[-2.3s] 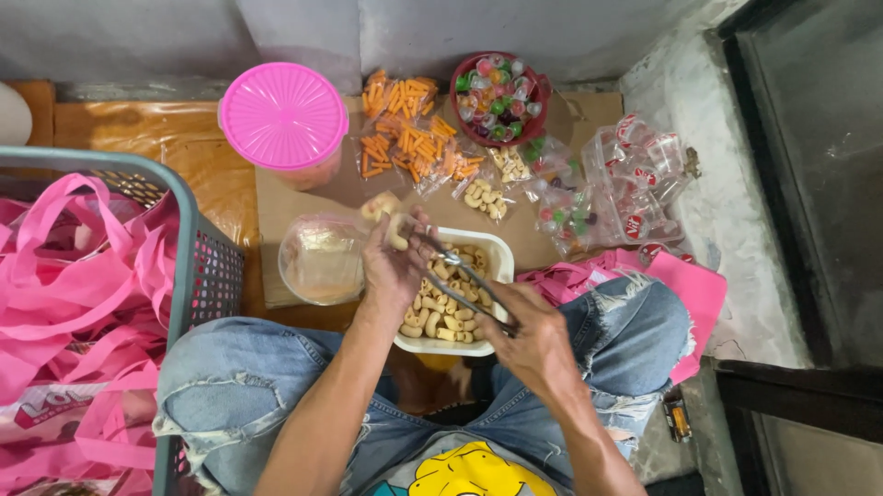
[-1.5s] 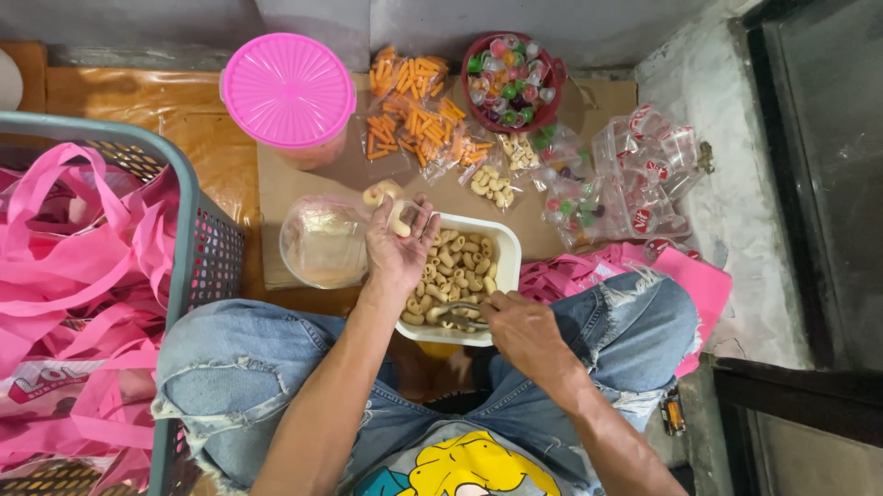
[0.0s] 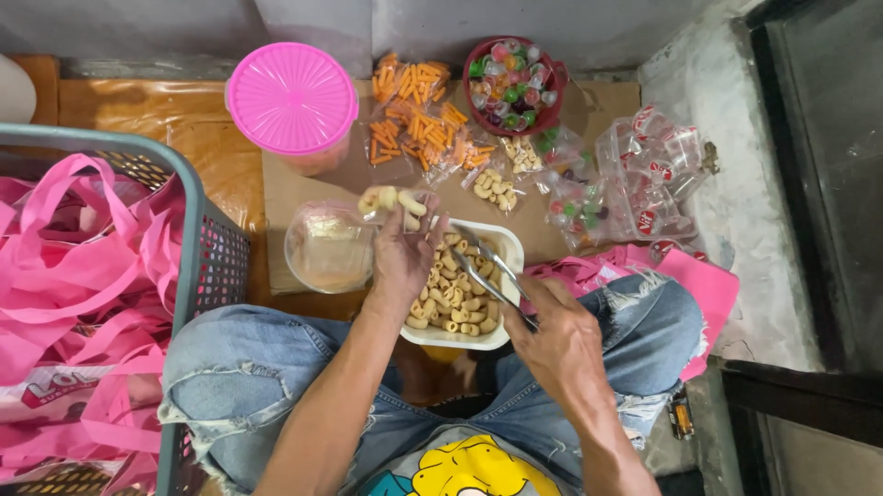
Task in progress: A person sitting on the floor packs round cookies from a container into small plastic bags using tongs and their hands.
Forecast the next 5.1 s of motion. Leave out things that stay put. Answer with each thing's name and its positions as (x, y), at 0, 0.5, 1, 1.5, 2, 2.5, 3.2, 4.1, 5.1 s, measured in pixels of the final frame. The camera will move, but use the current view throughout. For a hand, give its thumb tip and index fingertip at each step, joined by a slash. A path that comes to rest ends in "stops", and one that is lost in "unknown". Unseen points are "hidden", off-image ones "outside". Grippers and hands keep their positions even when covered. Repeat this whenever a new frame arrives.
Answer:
metal tongs: (494, 278) (459, 305) (517, 271) (472, 258) (475, 308) (473, 313) (468, 322) stops
small clear plastic bag of cookies: (396, 205) (396, 206) (399, 208) (411, 212) (394, 204) (441, 221) (448, 230) (455, 232) (470, 234)
left hand: (396, 203)/(406, 196) (397, 204)/(408, 197) (397, 207)/(409, 202) (415, 210)/(420, 213) (392, 206)/(405, 196) (442, 226)/(463, 227) (440, 222)/(436, 223) (418, 223)/(435, 220) (459, 231)/(453, 207)
right hand: (501, 309)/(513, 282) (487, 333)/(486, 321) (532, 303)/(537, 280) (483, 293)/(493, 262) (485, 338)/(492, 308) (456, 263)/(476, 244) (475, 249)/(479, 248) (488, 242)/(490, 244) (517, 233)/(523, 234)

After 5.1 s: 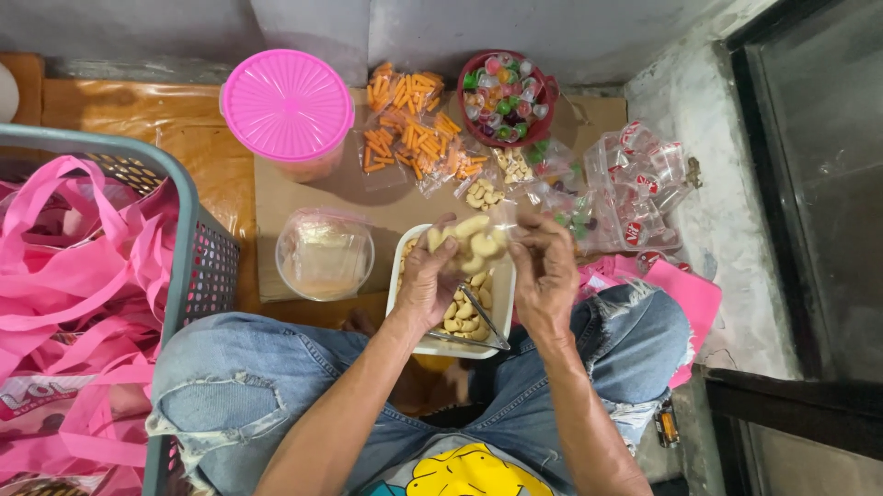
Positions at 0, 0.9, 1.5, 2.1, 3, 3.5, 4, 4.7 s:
small clear plastic bag of cookies: (468, 241) (475, 255) (471, 246) (470, 239) (471, 257) (458, 249) (433, 242) (427, 241)
left hand: (457, 238)/(450, 215) (466, 247)/(457, 213) (470, 248)/(463, 220) (469, 242)/(457, 224) (471, 246)/(456, 221) (404, 234)/(437, 227) (419, 220)/(434, 213) (392, 213)/(404, 217)
right hand: (514, 241)/(520, 242) (514, 249)/(518, 251) (507, 261)/(511, 261) (501, 252)/(507, 255) (500, 253)/(504, 263) (498, 253)/(498, 258) (478, 274)/(459, 276) (492, 246)/(492, 244)

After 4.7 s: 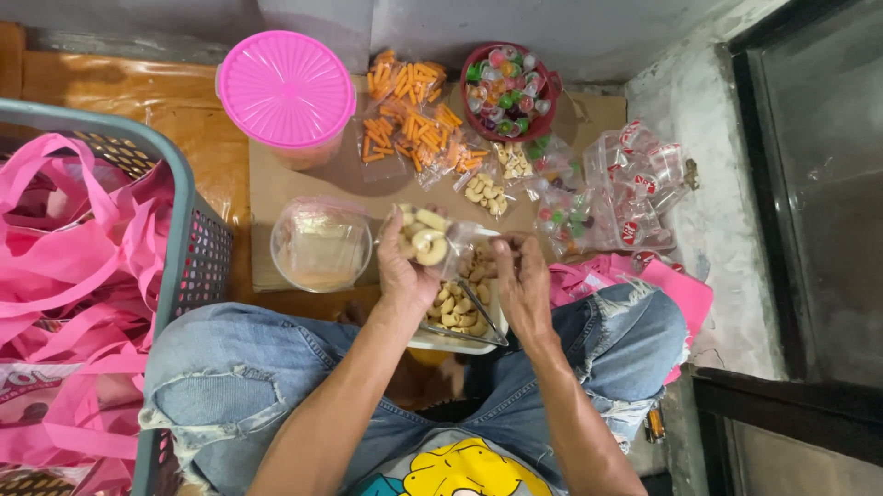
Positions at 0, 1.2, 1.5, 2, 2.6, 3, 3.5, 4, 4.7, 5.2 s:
metal tongs: (472, 321) (462, 296) (475, 295) (473, 302) (470, 301) (529, 303) (488, 272) (501, 274) (467, 290) (503, 324)
small clear plastic bag of cookies: (432, 237) (403, 227) (402, 225) (401, 225) (400, 226) (398, 226) (414, 231) (406, 226) (421, 224) (470, 242)
left hand: (397, 207)/(408, 211) (365, 196)/(383, 203) (364, 197)/(381, 203) (362, 200)/(377, 207) (362, 202)/(378, 212) (361, 200)/(383, 202) (378, 206)/(395, 210) (374, 204)/(388, 214) (424, 209)/(411, 204) (386, 216)/(432, 186)
right hand: (498, 243)/(497, 241) (478, 333)/(481, 292) (493, 330)/(493, 300) (492, 327)/(483, 307) (497, 341)/(491, 317) (539, 336)/(544, 291) (505, 310)/(514, 266) (513, 315)/(517, 276) (458, 343)/(475, 289) (515, 252)/(512, 254)

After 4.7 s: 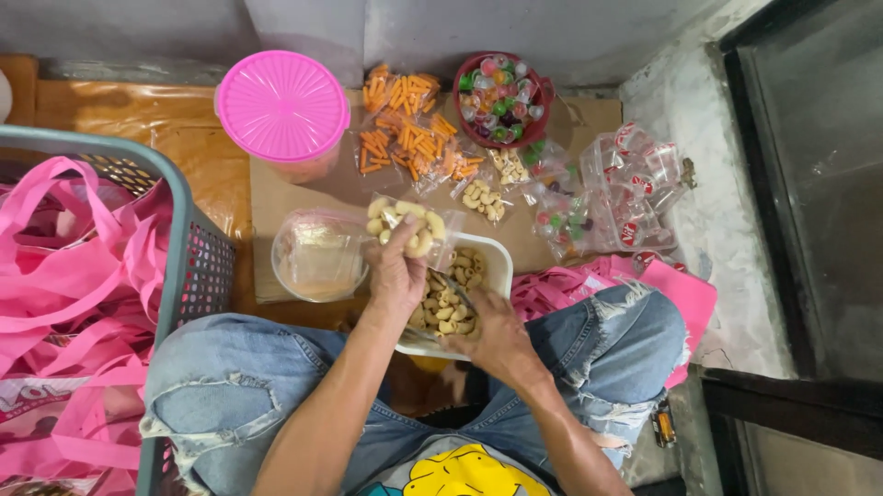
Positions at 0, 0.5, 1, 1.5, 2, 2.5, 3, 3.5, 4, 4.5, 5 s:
metal tongs: (457, 293) (490, 326) stops
small clear plastic bag of cookies: (410, 230) (457, 245) (472, 297) (478, 306) (478, 308) (471, 308) (468, 307) (465, 309) (462, 307) stops
left hand: (412, 215)/(399, 210) (371, 222)/(418, 192) (493, 265)/(487, 242) (491, 280)/(490, 249) (487, 282)/(486, 253) (483, 280)/(476, 252) (477, 279)/(473, 251) (471, 288)/(475, 255) (466, 280)/(462, 248) stops
right hand: (451, 346)/(466, 293) (502, 254)/(500, 256) (504, 275)/(507, 268) (508, 273)/(520, 264) (495, 279)/(511, 268) (492, 281)/(505, 269) (491, 284)/(504, 274) (480, 290)/(494, 279) stops

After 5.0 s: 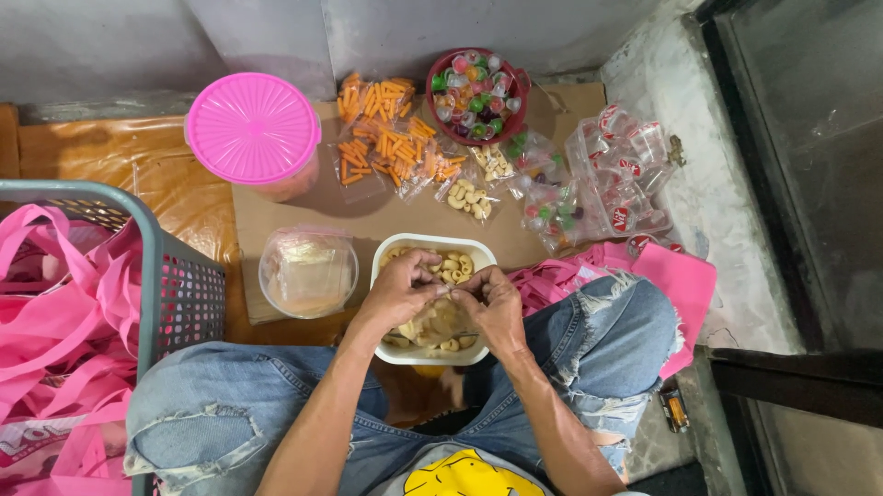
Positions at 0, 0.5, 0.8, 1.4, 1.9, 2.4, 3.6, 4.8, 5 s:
small clear plastic bag of cookies: (439, 317) (441, 317) (439, 320) (440, 319) (443, 323) (439, 322) (446, 318) (457, 314) (458, 313)
left hand: (440, 291)/(440, 259) (445, 295)/(450, 266) (445, 294)/(450, 267) (447, 295)/(450, 266) (444, 308)/(447, 274) (444, 300)/(443, 269) (438, 292)/(431, 283) (445, 294)/(437, 278) (440, 292)/(433, 275)
right hand: (455, 294)/(470, 287) (448, 295)/(465, 286) (453, 294)/(471, 286) (458, 299)/(469, 287) (456, 300)/(468, 290) (455, 299)/(464, 291) (477, 297)/(490, 291) (475, 289)/(491, 283) (478, 287)/(498, 282)

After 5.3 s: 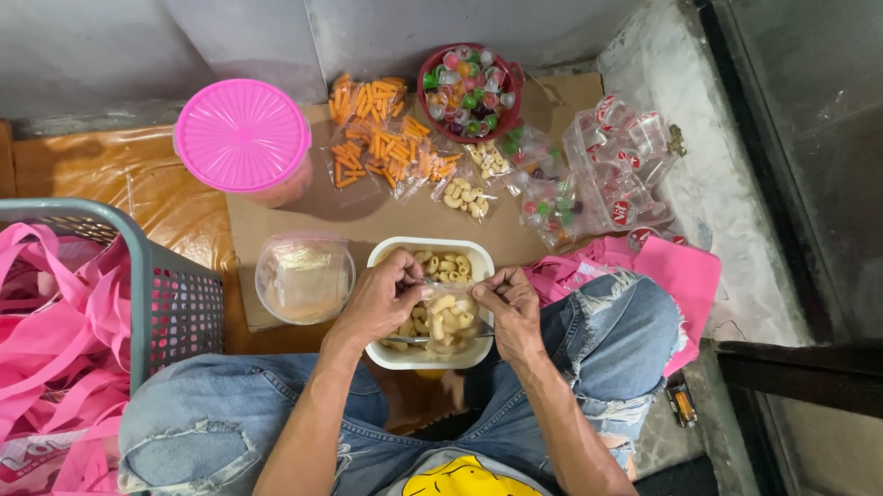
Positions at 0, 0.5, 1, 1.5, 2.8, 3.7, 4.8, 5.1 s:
metal tongs: (462, 332) (462, 332) (462, 332) (462, 332) (462, 332) (440, 312) (512, 270) (515, 271)
small clear plastic bag of cookies: (450, 314) (442, 308) (446, 311) (452, 307) (484, 178) stops
small empty clear plastic bag: hidden hidden hidden hidden hidden (307, 275) (457, 299) (463, 294)
left hand: (422, 289)/(419, 277) (419, 260)/(415, 254) (434, 260)/(430, 261) (438, 267)/(439, 276) (347, 229)/(353, 230) (330, 297)/(317, 293) (445, 299)/(440, 300) (458, 307)/(458, 294)
right hand: (472, 288)/(490, 283) (480, 275)/(487, 271) (478, 277)/(488, 274) (482, 261)/(472, 269) (494, 260)/(491, 261) (451, 354)/(447, 319) (467, 298)/(481, 287) (461, 294)/(481, 284)

